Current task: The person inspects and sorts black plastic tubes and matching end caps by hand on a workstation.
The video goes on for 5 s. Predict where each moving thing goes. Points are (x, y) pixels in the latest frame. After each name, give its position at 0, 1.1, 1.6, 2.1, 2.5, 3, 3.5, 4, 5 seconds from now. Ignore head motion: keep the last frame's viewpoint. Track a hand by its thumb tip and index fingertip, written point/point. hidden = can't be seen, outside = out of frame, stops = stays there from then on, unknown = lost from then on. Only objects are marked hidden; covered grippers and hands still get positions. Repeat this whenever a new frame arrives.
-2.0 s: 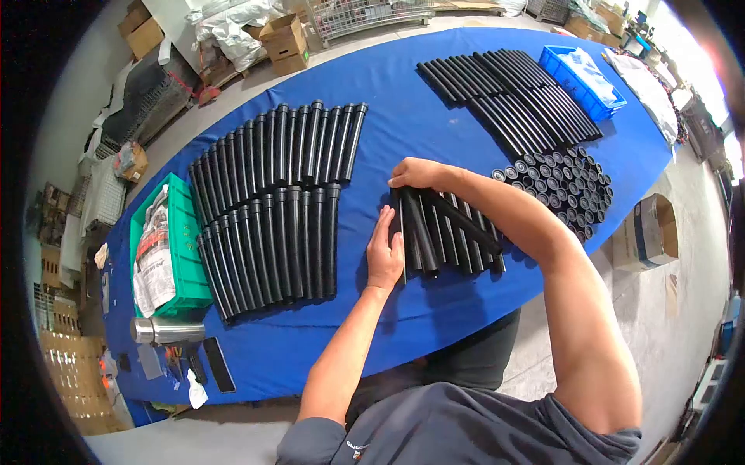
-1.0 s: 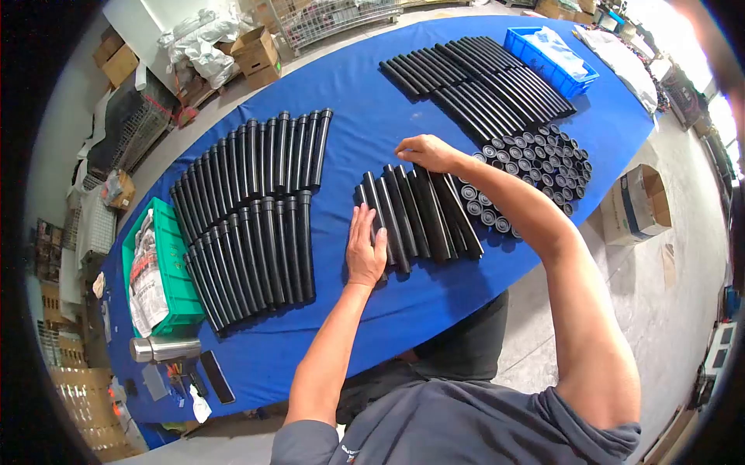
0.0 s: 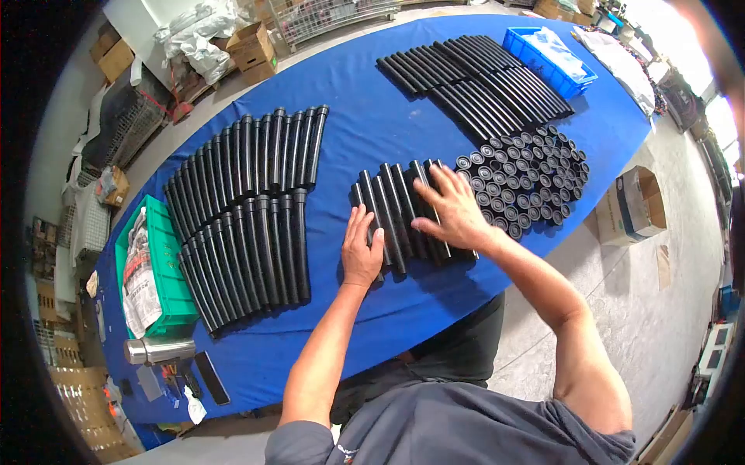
black plastic tube: (395, 77) (395, 77) (395, 77) (395, 77) (387, 77) (391, 82) (398, 331) (360, 357) (333, 273)
black plastic tube: (402, 74) (402, 74) (402, 74) (402, 74) (396, 73) (384, 70) (437, 342) (385, 361) (406, 222)
left hand: (379, 230)/(371, 213) (380, 231)/(372, 215) (369, 225)/(360, 210) (373, 225)/(361, 210) (372, 224)/(359, 209) (359, 224)/(351, 209) (408, 316)/(406, 284) (381, 351)/(376, 335) (341, 252)/(343, 246)
right hand: (418, 223)/(420, 182) (447, 194)/(449, 171) (423, 95)/(419, 96) (418, 90)/(414, 91) (414, 81)/(412, 87) (442, 58)/(440, 65) (407, 269)/(425, 276) (331, 305)/(335, 283) (426, 264)/(432, 249)

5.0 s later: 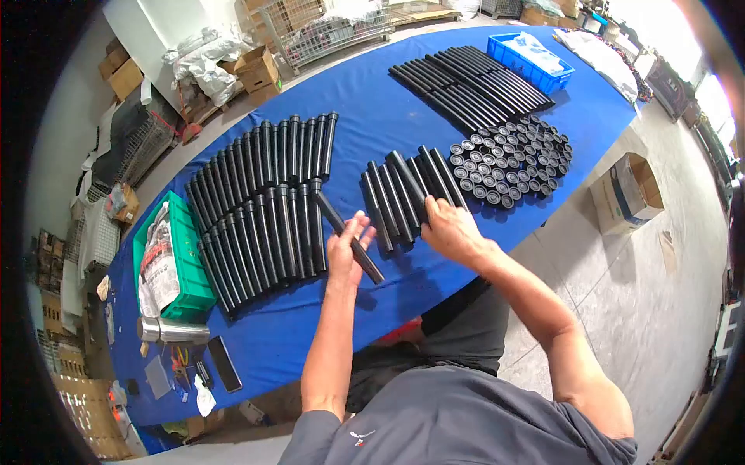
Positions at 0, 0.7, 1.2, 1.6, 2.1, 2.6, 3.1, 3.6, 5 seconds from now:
black plastic tube: (348, 237) (354, 237) (354, 238) (353, 239) (354, 239) (349, 278) (353, 305) (361, 302) (355, 309)
black plastic tube: (410, 188) (425, 179) (430, 186) stops
black round end cap: (508, 202) (508, 202) (508, 202) (507, 202) (496, 231) stops
left hand: (355, 220)/(356, 218) (357, 224)/(358, 220) (355, 223)/(359, 221) (353, 225)/(358, 223) (355, 224)/(357, 222) (334, 265)/(350, 264) (362, 321)/(370, 323) (362, 309)/(356, 289) (359, 316)/(347, 298)
right hand: (429, 223)/(433, 211) (432, 204)/(433, 197) (499, 210)/(507, 183) (506, 214)/(508, 196) (493, 238)/(501, 214) (439, 301)/(436, 266) (385, 302)/(376, 291) (388, 307)/(373, 289) (375, 332)/(369, 290)

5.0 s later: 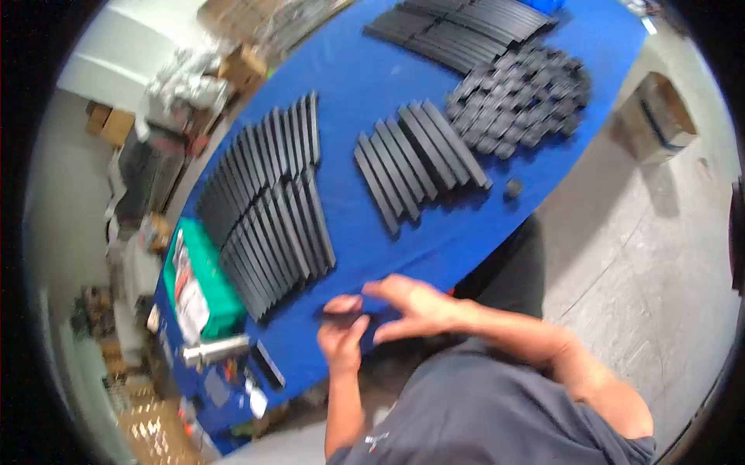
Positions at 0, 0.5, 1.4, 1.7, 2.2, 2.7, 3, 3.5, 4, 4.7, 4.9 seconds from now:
black plastic tube: (361, 309) (364, 309) (375, 316) (372, 315) (367, 314) (367, 317) (369, 316) (364, 312) (367, 311) (356, 325) (358, 319)
left hand: (365, 317)/(349, 301) (374, 326)/(357, 319) (369, 327)/(366, 311) (369, 325)/(361, 308) (366, 327)/(357, 309) (368, 332)/(362, 310) (368, 333)/(361, 312) (355, 339)/(353, 337) (363, 327)/(351, 308) (339, 325)/(353, 314) (350, 331)/(363, 319)
right hand: (383, 333)/(370, 289) (391, 313)/(381, 297) (384, 329)/(365, 307) (379, 326)/(372, 303) (378, 323)/(370, 301) (378, 324)/(368, 301) (381, 321)/(373, 298) (381, 313)/(381, 294) (373, 319)/(382, 298) (380, 330)/(364, 309) (378, 321)/(371, 301)

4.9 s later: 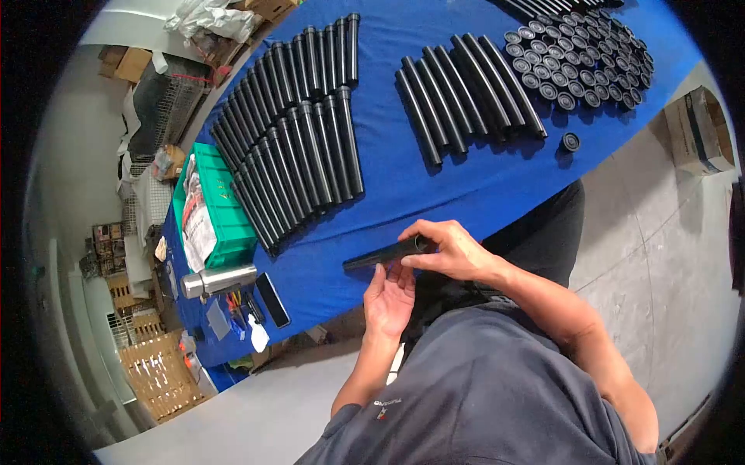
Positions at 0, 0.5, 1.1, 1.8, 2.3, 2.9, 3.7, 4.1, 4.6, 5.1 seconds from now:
black plastic tube: (385, 255) (386, 245) (355, 234) (350, 235) (344, 246) (347, 247) (366, 237) (368, 235) (367, 232) (371, 238)
black round end cap: (569, 143) (569, 143) (575, 127) (485, 204) (433, 231) (431, 236) (443, 222) stops
left hand: (374, 269)/(389, 255) (384, 252)/(396, 233) (365, 235)/(366, 221) (381, 238)/(371, 219) (383, 247)/(367, 226) (388, 245)/(378, 231) (375, 235)/(372, 224) (374, 232)/(373, 223) (365, 234)/(364, 221) (372, 244)/(366, 228)
right hand: (409, 260)/(403, 236) (407, 256)/(408, 236) (567, 150)/(572, 122) (483, 215)/(489, 189) (421, 248)/(417, 224) (421, 253)/(416, 227) (419, 239)/(420, 224) (420, 240)/(423, 223) (417, 235)/(416, 211) (416, 235)/(419, 219)

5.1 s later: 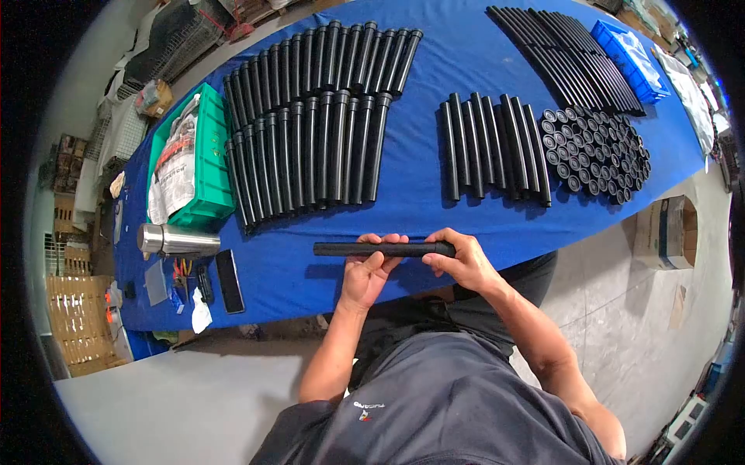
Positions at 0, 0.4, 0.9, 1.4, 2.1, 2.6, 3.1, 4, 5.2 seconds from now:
black plastic tube: (380, 249) (379, 249) (384, 246) (381, 246) (381, 246) (382, 247) (390, 245) (446, 251) (362, 232)
black round end cap: (446, 250) (446, 252) (452, 254) (450, 250) (448, 243) (449, 249) (448, 228) (428, 197) (439, 234)
left hand: (379, 256)/(377, 238) (376, 254)/(375, 236) (381, 253)/(378, 234) (379, 250)/(376, 235) (385, 250)/(376, 236) (381, 253)/(377, 234) (372, 253)/(374, 239) (456, 260)/(446, 226) (332, 239)/(336, 212)
right hand: (425, 259)/(428, 245) (432, 259)/(433, 230) (434, 262)/(436, 238) (432, 260)/(433, 237) (433, 251)/(431, 236) (436, 263)/(439, 216) (439, 244)/(434, 222) (444, 197)/(417, 212) (444, 223)/(430, 221)

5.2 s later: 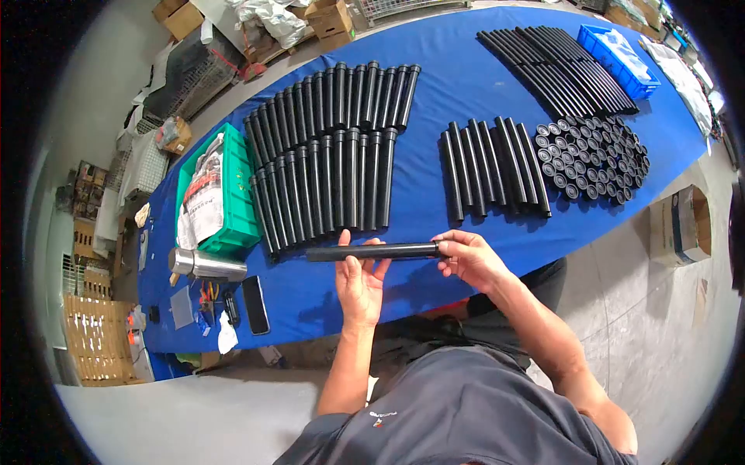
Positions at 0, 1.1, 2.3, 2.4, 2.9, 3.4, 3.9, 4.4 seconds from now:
black plastic tube: (375, 251) (383, 267) (394, 272) (392, 272) (390, 274) (392, 273) (383, 273) (392, 274)
black round end cap: (443, 249) (444, 264) (444, 282) (440, 282) (441, 284) (445, 283) (439, 280) (452, 279)
left hand: (349, 258)/(352, 235) (378, 269)/(376, 258) (378, 275)/(380, 260) stops
right hand: (447, 239)/(436, 240) (425, 275)/(426, 260) (434, 292)/(431, 269) (433, 295)/(430, 271) (429, 296)/(426, 270) (434, 290)/(433, 269) (432, 287)/(430, 266) (438, 297)/(437, 276)

